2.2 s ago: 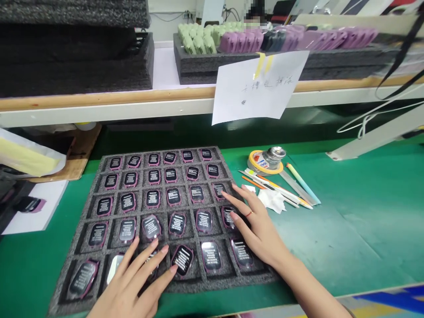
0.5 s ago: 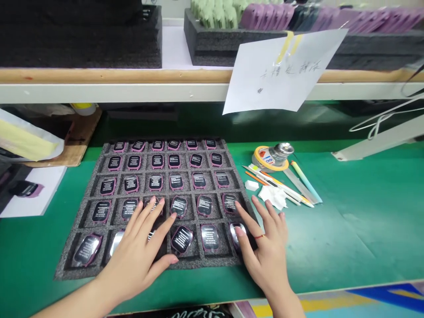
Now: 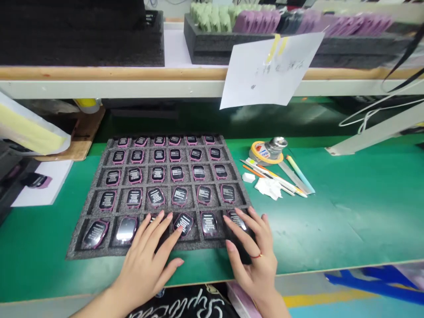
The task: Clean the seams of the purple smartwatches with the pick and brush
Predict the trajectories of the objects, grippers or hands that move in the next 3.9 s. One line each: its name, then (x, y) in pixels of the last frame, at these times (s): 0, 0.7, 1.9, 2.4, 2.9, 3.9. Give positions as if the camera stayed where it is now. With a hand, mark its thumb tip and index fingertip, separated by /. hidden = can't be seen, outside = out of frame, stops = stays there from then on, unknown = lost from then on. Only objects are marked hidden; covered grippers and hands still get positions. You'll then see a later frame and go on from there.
left hand: (174, 252)/(181, 230) (174, 252)/(176, 227) (128, 260)/(138, 251) (131, 249)/(137, 234) (117, 246)/(121, 236) (101, 240)/(94, 217)
right hand: (230, 237)/(226, 218) (251, 242)/(249, 227) (191, 230)/(182, 214) (165, 241)/(158, 229) (168, 238)/(163, 224) (156, 223)/(155, 200)

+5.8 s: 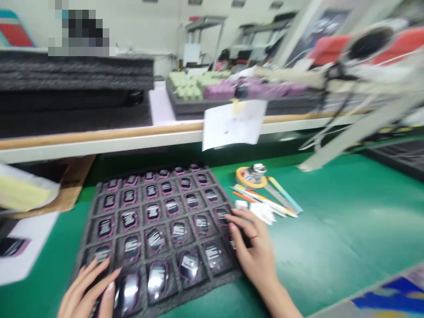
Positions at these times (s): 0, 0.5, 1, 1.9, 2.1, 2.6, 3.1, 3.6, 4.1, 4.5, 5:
right hand: (233, 224)/(228, 216) (232, 222)/(226, 216) (199, 246)/(192, 220) (164, 247)/(158, 217) (168, 248)/(161, 219) (160, 233)/(160, 209) (160, 234)/(156, 210) (149, 219)/(152, 197) (151, 210)/(155, 189) (155, 209)/(159, 190) (167, 202)/(171, 186)

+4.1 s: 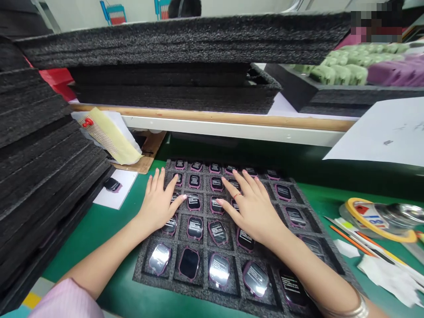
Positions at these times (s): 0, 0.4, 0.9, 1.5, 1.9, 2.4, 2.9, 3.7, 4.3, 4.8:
gray foam tray of smartwatches: (229, 228) (229, 228) (229, 228) (229, 228) (229, 228) (229, 228) (229, 228) (229, 228) (227, 241) (222, 258)
left hand: (183, 195)/(176, 176) (186, 197)/(178, 176) (196, 197)/(190, 173) (200, 184)/(191, 164) (202, 180)/(195, 163) (196, 179)/(187, 161) (187, 178)/(176, 162) (179, 172)/(170, 159) (158, 181)/(159, 168) (165, 187)/(165, 172)
right hand: (218, 199)/(223, 179) (220, 200)/(225, 182) (232, 197)/(237, 182) (225, 182)/(232, 166) (212, 181)/(215, 166) (213, 181)/(218, 166) (192, 178)/(195, 164) (281, 204)/(284, 186) (296, 245)/(298, 217) (363, 238)/(370, 244)

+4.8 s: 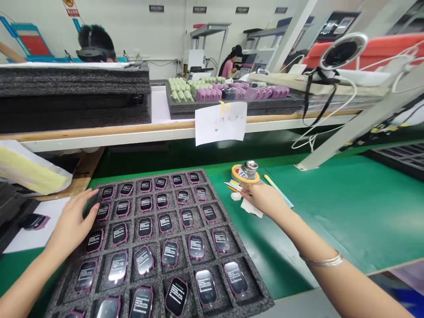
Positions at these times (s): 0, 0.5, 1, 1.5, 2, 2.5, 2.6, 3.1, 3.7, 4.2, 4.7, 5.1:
orange pick: (235, 189) (238, 188) (235, 174) (207, 158) (207, 162) (208, 164) (208, 164) (199, 166) (190, 157) (187, 164) (186, 165) (198, 167)
bunch of thin brushes and metal tools: (242, 188) (243, 188) (238, 180) (262, 196) stops
left hand: (99, 204)/(99, 191) (163, 199)/(170, 195) (205, 186)/(203, 180) (197, 186)/(197, 180) (197, 185)/(194, 173) (197, 185)/(194, 174) (199, 185)/(189, 177) (182, 188)/(181, 182) (176, 184)/(177, 179) (176, 185)/(172, 168) (176, 183)/(174, 172) (184, 201)/(185, 196)
right hand: (242, 191)/(246, 194) (237, 193)/(243, 191) (235, 179)/(233, 178) (197, 160)/(200, 168) (199, 161)/(201, 169) (197, 164)/(197, 170) (197, 165)/(198, 170) (190, 162)/(191, 163) (181, 156)/(179, 161) (177, 164)/(177, 166) (175, 166)/(176, 167) (186, 164)/(185, 168)

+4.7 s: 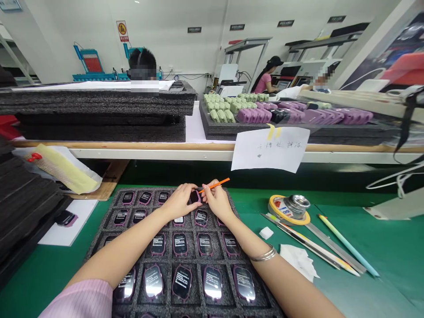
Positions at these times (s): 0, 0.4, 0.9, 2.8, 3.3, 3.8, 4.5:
orange pick: (215, 185) (230, 192) (224, 203) hidden (242, 199) (247, 198) (197, 186)
purple smartwatch: (226, 225) (226, 225) hidden (220, 215) (220, 215) (225, 219) (225, 219)
purple smartwatch: (183, 202) (183, 202) (183, 202) (183, 202) (183, 202) (183, 199) (173, 199)
left hand: (200, 203)/(198, 190) (208, 228)/(209, 222) (206, 227)/(204, 210) (228, 227)/(225, 208) (228, 228)/(224, 209) (189, 202)/(190, 199) (180, 206)/(180, 199)
right hand: (201, 184)/(200, 184) (215, 184)/(212, 189) (210, 200)/(214, 206) unknown

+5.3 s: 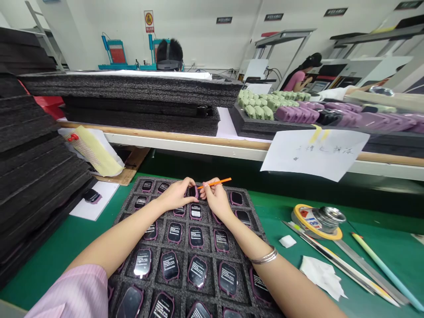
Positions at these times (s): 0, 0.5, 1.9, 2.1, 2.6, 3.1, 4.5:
orange pick: (215, 184) (229, 182) (247, 197) (231, 215) (223, 225) (242, 223) (267, 237)
left hand: (197, 200)/(195, 187) (205, 222)/(203, 214) (205, 251)/(205, 237) (201, 251)/(201, 236) (201, 252)/(198, 228) (207, 248)/(208, 232) (232, 260)/(230, 234)
right hand: (202, 181)/(200, 181) (215, 178)/(211, 180) (230, 192)/(229, 196) (216, 212)/(217, 216) (208, 223)/(210, 229) (225, 219)/(223, 224) (251, 229)/(247, 235)

